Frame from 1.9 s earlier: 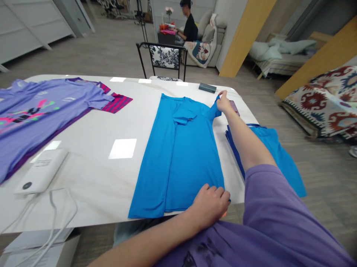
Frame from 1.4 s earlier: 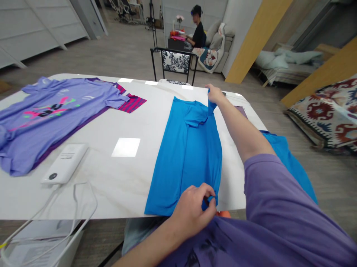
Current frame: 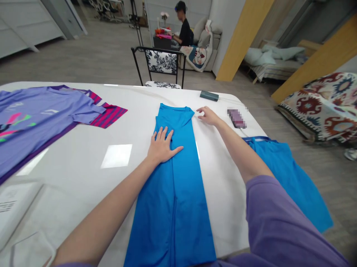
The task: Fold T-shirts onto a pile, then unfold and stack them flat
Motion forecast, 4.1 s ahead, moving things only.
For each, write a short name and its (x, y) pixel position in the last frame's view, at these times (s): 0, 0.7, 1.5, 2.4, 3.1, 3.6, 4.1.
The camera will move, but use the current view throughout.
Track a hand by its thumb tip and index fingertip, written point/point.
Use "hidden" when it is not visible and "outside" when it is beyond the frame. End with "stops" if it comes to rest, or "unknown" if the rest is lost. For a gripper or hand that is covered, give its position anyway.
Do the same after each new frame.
bright blue T-shirt: (174, 172) (177, 165) (173, 179) (158, 233) (164, 215) (169, 226) hidden
left hand: (183, 146)/(173, 130) (183, 146)/(172, 128) (166, 124)/(162, 120) outside outside/(156, 261) outside unknown
right hand: (199, 117)/(196, 112) (188, 104)/(191, 104) (186, 145)/(186, 127) (181, 264)/(182, 258) outside/(183, 246) outside outside

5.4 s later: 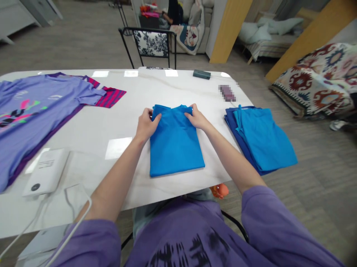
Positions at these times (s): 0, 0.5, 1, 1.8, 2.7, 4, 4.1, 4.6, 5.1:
bright blue T-shirt: (175, 142) (227, 111) (260, 135) (266, 135) stops
lavender printed T-shirt: (31, 115) (31, 115) (31, 115) (31, 115) (11, 121) (199, 146) (196, 146) (179, 145) (180, 135)
right hand: (185, 113)/(187, 109) outside (283, 105)/(293, 95) unknown

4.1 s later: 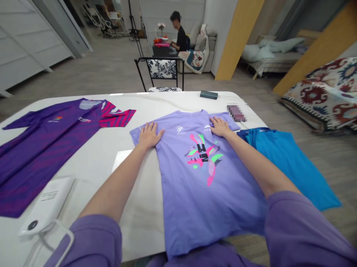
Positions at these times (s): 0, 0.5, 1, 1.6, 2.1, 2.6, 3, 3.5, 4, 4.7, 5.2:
lavender printed T-shirt: (205, 169) (185, 162) (186, 154) (185, 173) (179, 180) (159, 186) (146, 173) (157, 177) (201, 171) (193, 170) (193, 169)
left hand: (163, 131)/(157, 124) (156, 120)/(152, 114) (168, 118)/(161, 110) (166, 206)/(160, 181) (144, 231)/(144, 201) (133, 227)/(126, 218) (137, 228)/(128, 227) (131, 247)/(127, 242) (183, 233)/(188, 216) (154, 206)/(153, 189) (179, 250)/(173, 233)
right hand: (207, 127)/(210, 119) (195, 121)/(197, 114) (199, 113)/(199, 106) (228, 192)/(229, 171) (226, 216)/(223, 186) (121, 162)/(129, 158) (116, 133)/(122, 130) (141, 90)/(146, 97) (193, 123)/(197, 115) (190, 127)/(195, 121) (192, 128)/(199, 123)

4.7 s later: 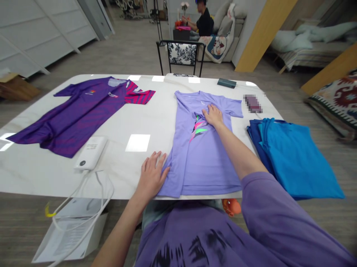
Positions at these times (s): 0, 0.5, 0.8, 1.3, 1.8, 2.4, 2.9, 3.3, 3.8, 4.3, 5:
lavender printed T-shirt: (204, 142) (204, 142) (204, 143) (203, 144) (177, 141) (193, 147) (189, 144) (190, 136) (192, 141) (192, 141) (192, 144)
left hand: (168, 168)/(168, 155) (184, 201)/(181, 189) (186, 204)/(182, 191) (175, 192)/(175, 194) (135, 198)/(128, 179) (169, 100)/(166, 98) (177, 105)/(169, 98) (174, 163)/(168, 146) (140, 186)/(141, 180) (134, 184)/(134, 183) (148, 174)/(151, 166)
right hand: (204, 111)/(209, 106) (206, 113)/(212, 109) (206, 113)/(212, 109) (207, 101)/(209, 97) (147, 84)/(150, 79) (224, 101)/(228, 99) (217, 110)/(226, 101) (224, 172)/(228, 153) (252, 191)/(247, 183) (262, 186)/(260, 182) (249, 180)/(245, 170)

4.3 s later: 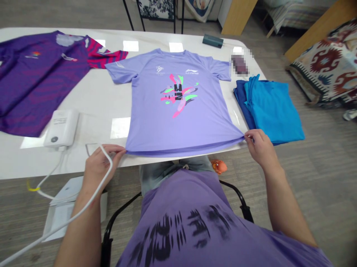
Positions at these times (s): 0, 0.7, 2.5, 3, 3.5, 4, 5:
lavender printed T-shirt: (178, 102) (179, 106) (151, 104) (151, 105) (175, 101) (189, 107) (190, 110)
left hand: (124, 152)/(124, 151) (136, 140)/(139, 133) (130, 153)/(127, 157) (130, 153)/(133, 153) (154, 158)/(160, 155) (168, 151)/(164, 149) (166, 139)/(168, 125)
right hand: (246, 138)/(243, 136) (235, 134)/(231, 126) unknown

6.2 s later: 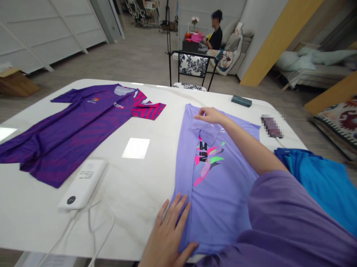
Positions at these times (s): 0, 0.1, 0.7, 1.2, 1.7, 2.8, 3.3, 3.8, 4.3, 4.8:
lavender printed T-shirt: (212, 171) (215, 174) (219, 177) (217, 179) (219, 179) (217, 179) (204, 168) (203, 172) (205, 173) (199, 180)
left hand: (191, 238)/(193, 204) (190, 244)/(192, 210) (186, 246)/(192, 222) (185, 247)/(189, 222) (177, 249)/(187, 234) (183, 234)/(192, 214) (181, 203)/(183, 181) (272, 258)/(260, 228) (271, 264)/(270, 258) (207, 242)/(214, 236)
right hand: (195, 119)/(199, 118) (203, 135)/(206, 131) (218, 128)/(220, 129) (212, 132)/(215, 127) (220, 138)/(216, 136) (190, 124)/(188, 116) (187, 110)/(190, 103) (245, 123)/(253, 122) (251, 118)/(254, 116) unknown

